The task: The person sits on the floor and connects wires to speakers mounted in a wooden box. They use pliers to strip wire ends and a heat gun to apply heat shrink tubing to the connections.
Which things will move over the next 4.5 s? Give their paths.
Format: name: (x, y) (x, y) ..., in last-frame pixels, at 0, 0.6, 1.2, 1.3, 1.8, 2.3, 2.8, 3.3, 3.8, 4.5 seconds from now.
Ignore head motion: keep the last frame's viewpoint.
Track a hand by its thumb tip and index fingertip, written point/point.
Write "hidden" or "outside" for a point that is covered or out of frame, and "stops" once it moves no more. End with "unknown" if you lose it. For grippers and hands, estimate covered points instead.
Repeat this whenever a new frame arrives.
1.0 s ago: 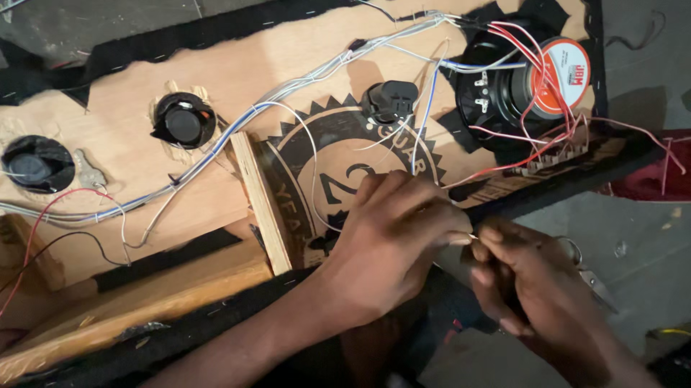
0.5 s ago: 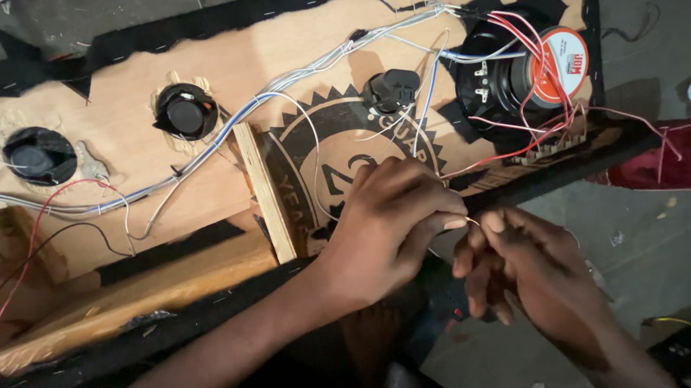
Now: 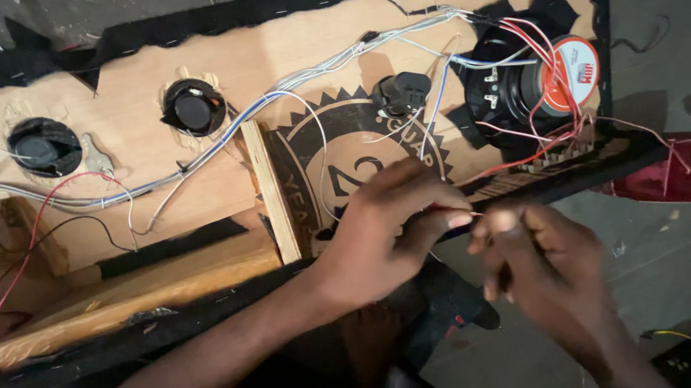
red wire with stripped end: (475, 178) (527, 163) (476, 120) (478, 119) (489, 117) (474, 115) (476, 130) (476, 122) stops
left hand: (451, 219)/(460, 206) (470, 211)/(466, 173) (452, 196)/(435, 169) (452, 193)/(438, 169) (453, 199)/(445, 176) (462, 196)/(457, 172) (458, 206)/(457, 182) stops
right hand: (492, 223)/(478, 229) (525, 218)/(518, 197) (477, 134)/(489, 99) (471, 122)/(474, 98) (464, 118)/(468, 100) (462, 122)/(467, 104) (467, 136)/(458, 107) (463, 124)/(463, 101) (460, 125)/(457, 99) (457, 126)/(457, 103)

